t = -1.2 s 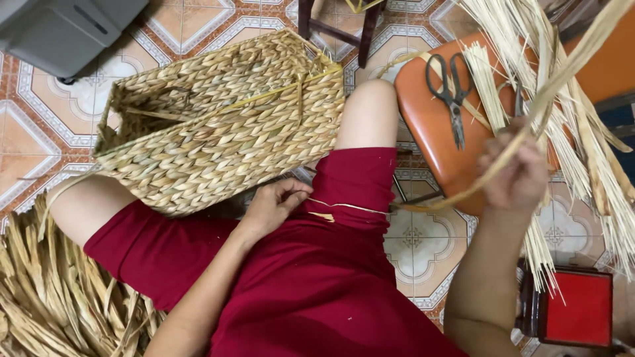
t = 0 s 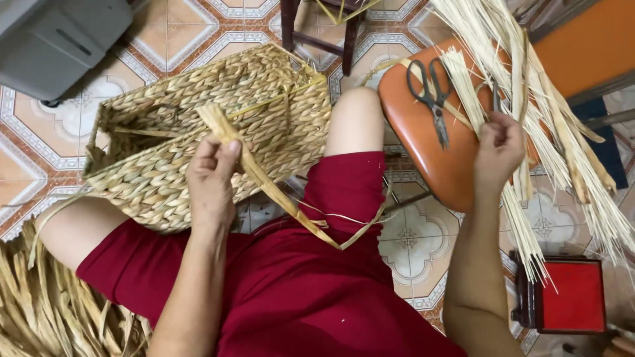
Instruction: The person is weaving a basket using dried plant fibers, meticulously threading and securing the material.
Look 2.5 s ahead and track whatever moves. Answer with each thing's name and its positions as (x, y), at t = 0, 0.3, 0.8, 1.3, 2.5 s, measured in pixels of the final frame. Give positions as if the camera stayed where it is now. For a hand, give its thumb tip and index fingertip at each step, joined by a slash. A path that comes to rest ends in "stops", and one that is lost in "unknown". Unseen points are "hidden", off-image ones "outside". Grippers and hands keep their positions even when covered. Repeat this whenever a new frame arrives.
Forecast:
long flat dried fiber strip: (281, 199) (279, 200) (266, 212) (287, 200) (291, 192)
metal scissors with thin brownish loop handles: (496, 107) (492, 118) (513, 129) (514, 125) (467, 124)
left hand: (235, 143)/(239, 134) (235, 153)/(239, 142) (229, 160)/(241, 140) (249, 161)/(258, 142) (238, 157)/(239, 150)
right hand: (480, 128)/(487, 119) (490, 138)/(504, 127) (514, 123)/(526, 117) (526, 127)/(520, 108) (485, 124)/(478, 119)

